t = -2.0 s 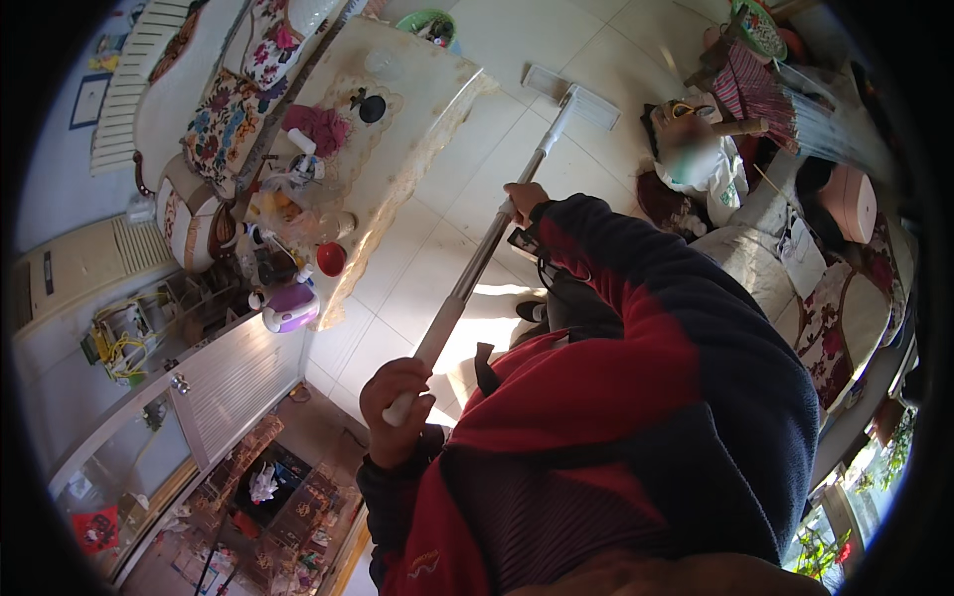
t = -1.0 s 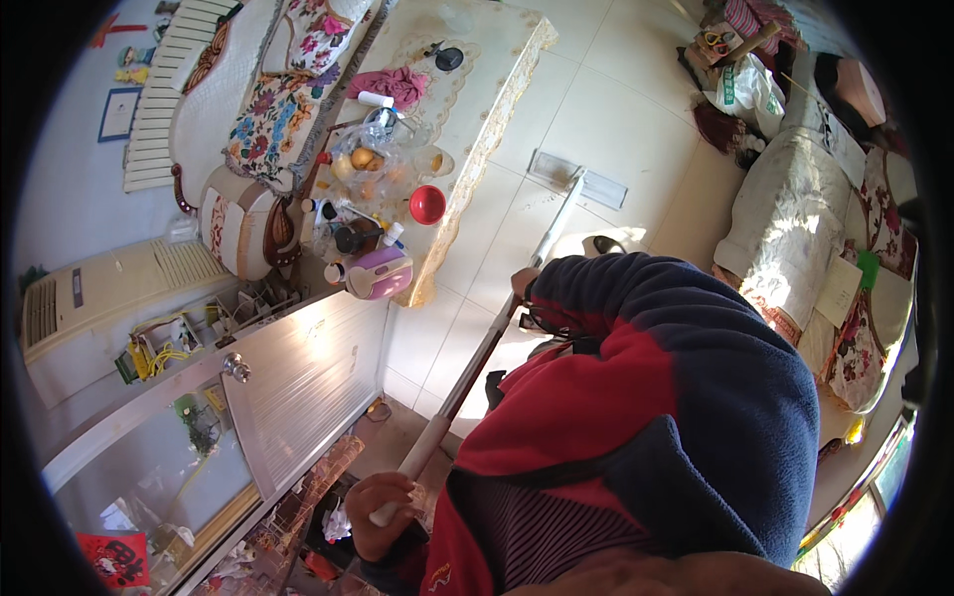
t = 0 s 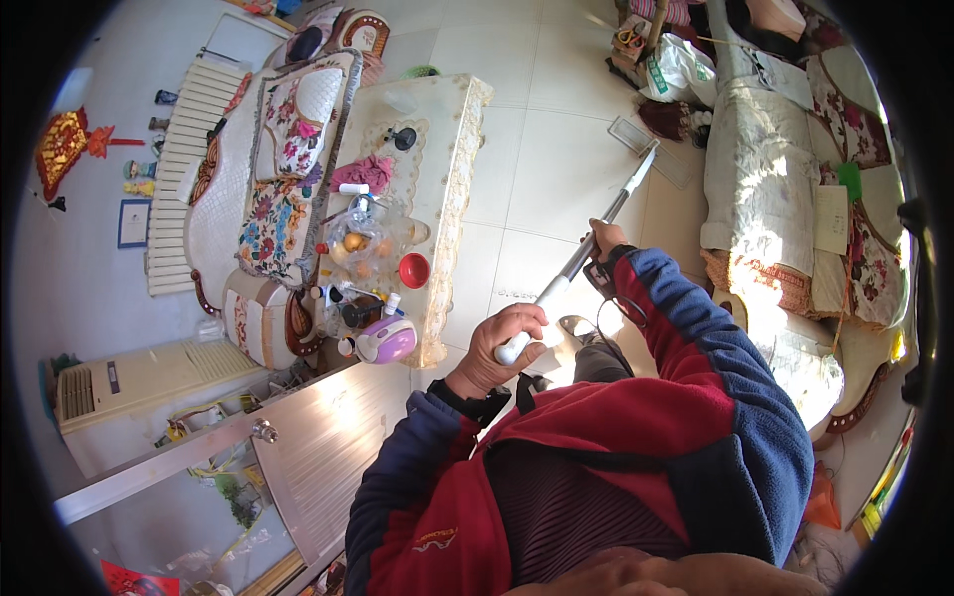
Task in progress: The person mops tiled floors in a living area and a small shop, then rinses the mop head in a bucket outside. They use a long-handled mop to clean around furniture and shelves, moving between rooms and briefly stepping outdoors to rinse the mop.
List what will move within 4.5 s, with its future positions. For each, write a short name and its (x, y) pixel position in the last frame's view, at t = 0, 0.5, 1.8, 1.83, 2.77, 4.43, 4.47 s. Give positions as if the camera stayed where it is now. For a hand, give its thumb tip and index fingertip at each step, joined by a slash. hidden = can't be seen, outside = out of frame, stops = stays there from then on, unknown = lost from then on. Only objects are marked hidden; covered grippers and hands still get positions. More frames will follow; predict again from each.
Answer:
long-handled flat mop: (590, 244) (514, 367) (465, 449) (466, 451) (441, 577) outside outside
left hand: (547, 349)/(538, 333) (449, 499)/(443, 491) (446, 562)/(438, 558) (446, 568)/(439, 564) outside outside outside
right hand: (591, 217)/(589, 230) (535, 329)/(540, 330) (488, 391)/(494, 387) (494, 397)/(497, 392) (460, 543)/(461, 542) (460, 558)/(463, 557) (460, 558)/(462, 557)

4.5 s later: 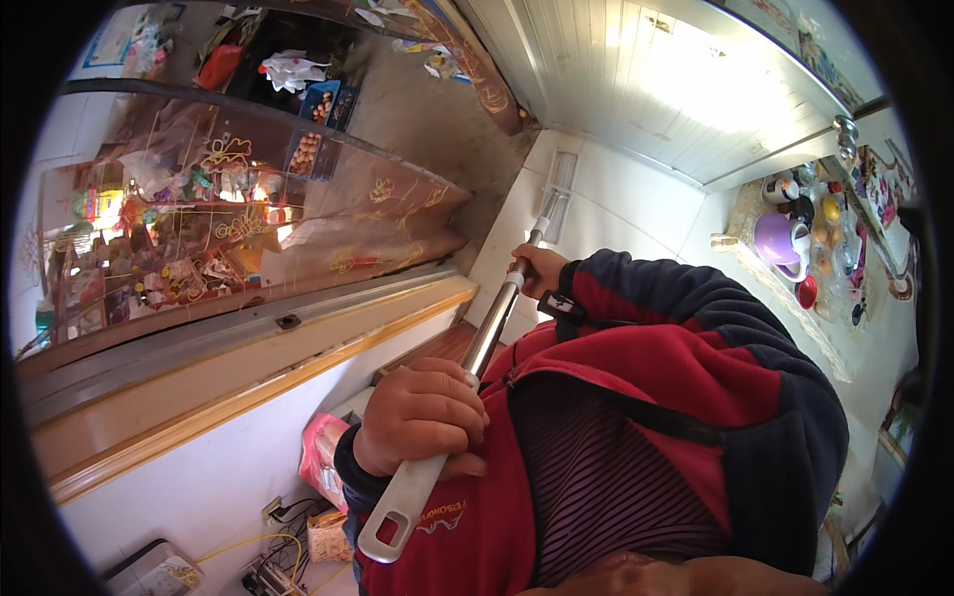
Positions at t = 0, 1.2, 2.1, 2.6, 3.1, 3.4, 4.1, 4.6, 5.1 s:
long-handled flat mop: (504, 299) (487, 283) (494, 285) (491, 294) (498, 304) (526, 306) (753, 353) (806, 398) (869, 398)
left hand: (487, 468)/(457, 444) (312, 504)/(303, 466) (268, 534)/(251, 499) (245, 505)/(255, 505) (291, 550)/(265, 508) (274, 555)/(248, 510) (693, 162)/(677, 167) (775, 343)/(777, 323) (851, 390)/(852, 376)
right hand: (510, 251)/(514, 257) (522, 238)/(524, 250) (502, 266)/(499, 280) (482, 281)/(476, 299) (498, 277)/(495, 295) (513, 268)/(505, 289) (744, 328)/(733, 333) (815, 402)/(807, 401) (833, 465)/(832, 462)

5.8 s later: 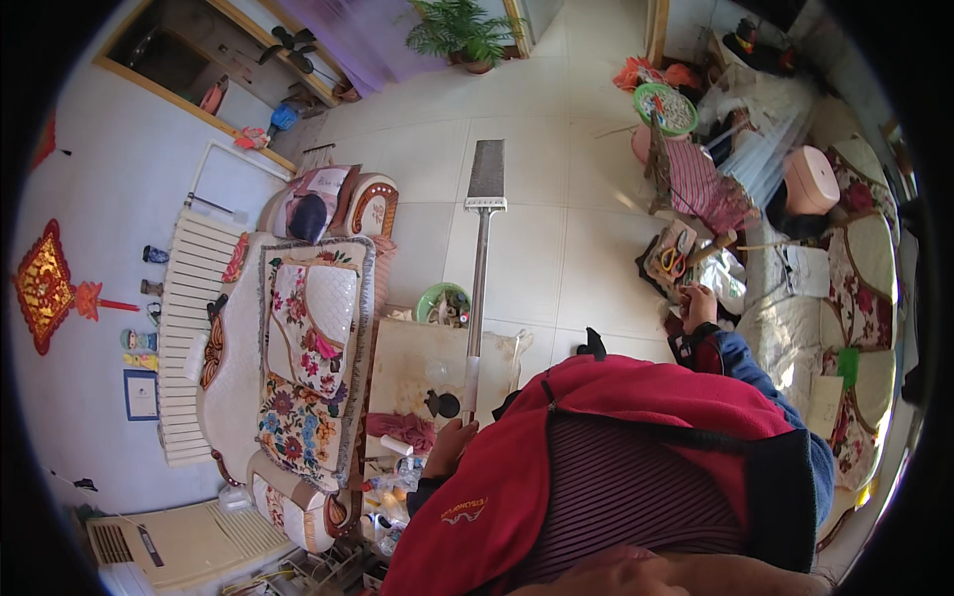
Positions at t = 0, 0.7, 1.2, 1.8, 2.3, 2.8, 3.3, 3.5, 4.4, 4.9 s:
long-handled flat mop: (475, 328) (388, 157) (373, 123) (340, 99) (330, 70) (325, 72) (306, 94) (285, 105) (240, 121) (215, 133)
left hand: (477, 425)/(475, 430) (392, 202)/(397, 214) (382, 145)/(385, 162) (367, 104)/(369, 116) (367, 60)/(370, 69) (359, 55)/(367, 59) (322, 86)/(328, 88) (298, 98)/(303, 100) (246, 115)/(248, 116) (221, 127)/(223, 127)
right hand: (690, 287)/(690, 282) (570, 95)/(571, 93) (487, 50)/(487, 51) (355, 67)/(356, 67) (326, 73)/(327, 72) (335, 66)/(336, 66) (329, 57)/(329, 58) (316, 59)/(316, 60) (254, 82)/(256, 84) (230, 94)/(230, 95)

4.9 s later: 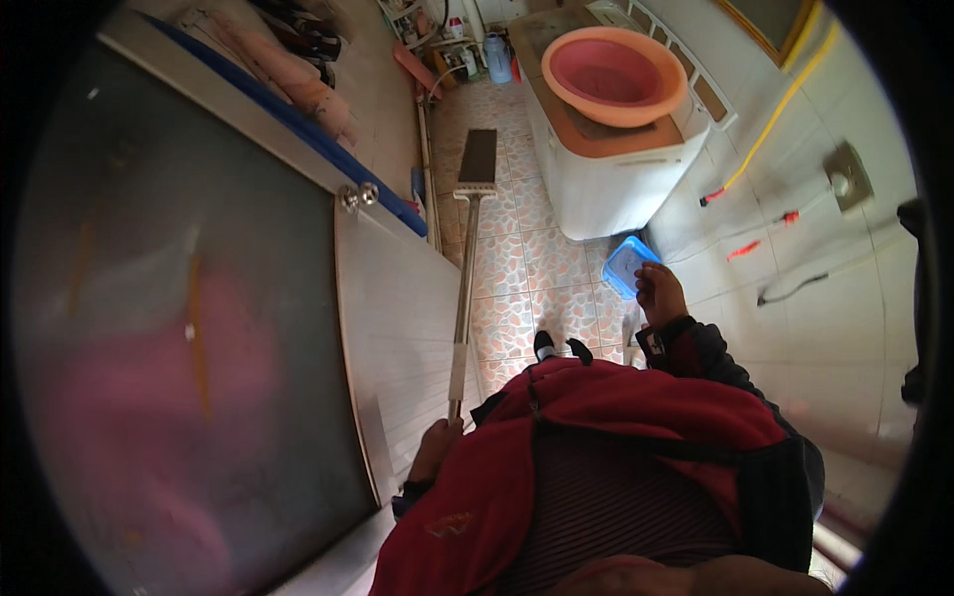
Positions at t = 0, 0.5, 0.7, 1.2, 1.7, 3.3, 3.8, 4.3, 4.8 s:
long-handled flat mop: (464, 320) (445, 156) (444, 110) (443, 71) (432, 67) (454, 19) (462, 4) (464, 6) (458, 15)
left hand: (459, 416)/(458, 428) (436, 226)/(436, 239) (432, 165)/(431, 175) (421, 104)/(420, 112) (406, 95)/(404, 105) (420, 24)/(414, 31) (432, 3)/(423, 8) stops
right hand: (646, 271)/(644, 264) (627, 107)/(622, 102) (627, 62)/(621, 58) (634, 55)/(631, 53) (551, 12)/(550, 12) outside outside outside (461, 18)/(459, 25)

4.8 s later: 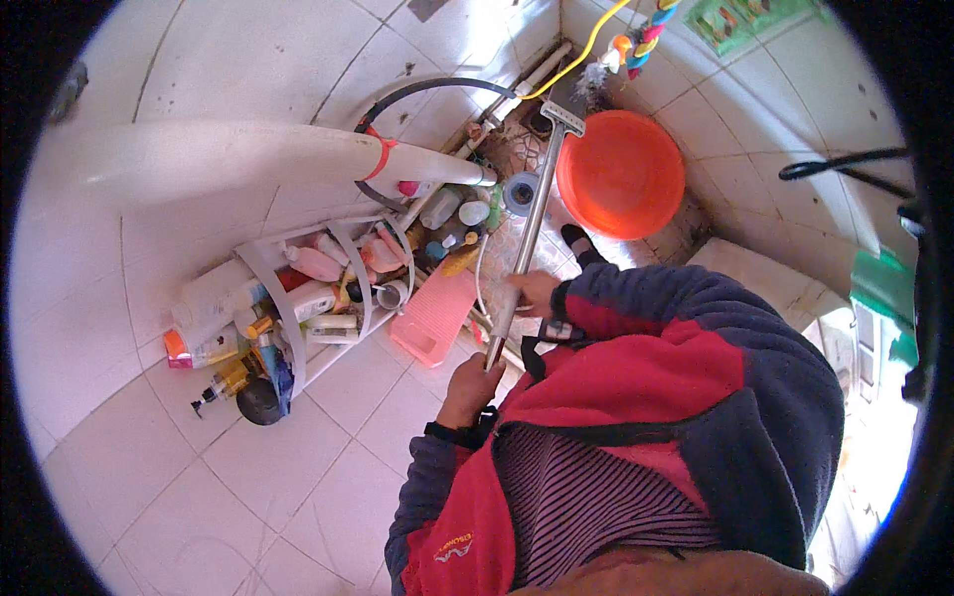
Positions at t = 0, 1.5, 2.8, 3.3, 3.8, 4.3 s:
long-handled flat mop: (513, 292) (512, 255) (508, 246) stops
left hand: (502, 364)/(487, 370) (492, 358)/(473, 360) (477, 359)/(462, 371) (477, 361)/(462, 374) (480, 353)/(463, 362) (486, 341)/(475, 352)
right hand: (508, 272)/(509, 281) (493, 253)/(492, 265) (479, 241)/(481, 239) (482, 249)/(485, 256) (480, 269)/(480, 282) (488, 260)/(496, 280)

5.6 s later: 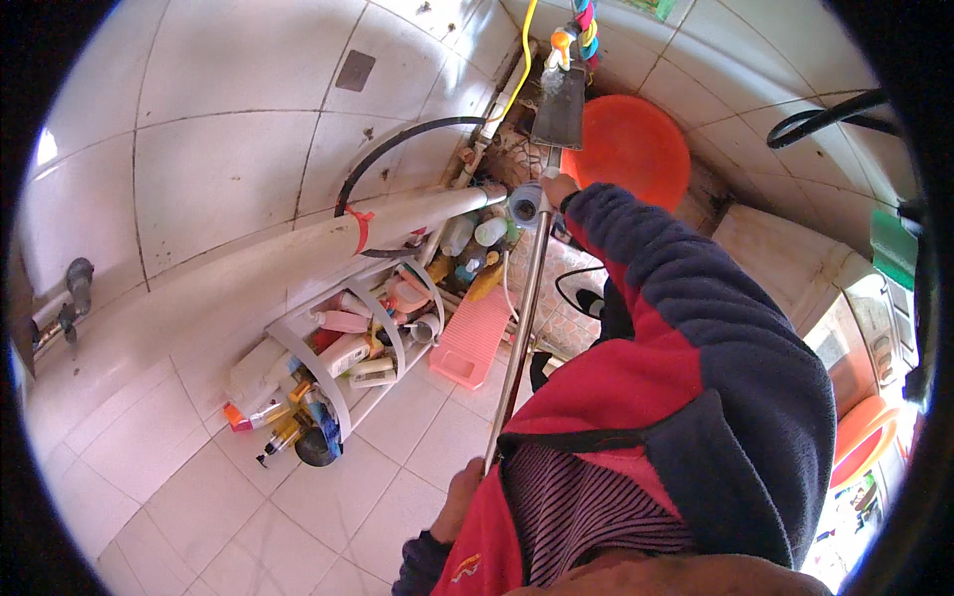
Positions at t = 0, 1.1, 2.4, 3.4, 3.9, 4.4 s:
long-handled flat mop: (531, 291) (523, 277) (520, 308) (517, 302) (505, 291) (465, 298)
left hand: (494, 463)/(484, 466) (510, 388)/(494, 394) (496, 458)/(480, 457) (488, 472)/(472, 471) (483, 428)/(465, 427) (416, 435)/(398, 439)
right hand: (536, 191)/(541, 193) (565, 55)/(555, 41) (519, 219)/(527, 232) (516, 206)/(519, 220) (497, 236)/(502, 253) (466, 255)/(459, 271)

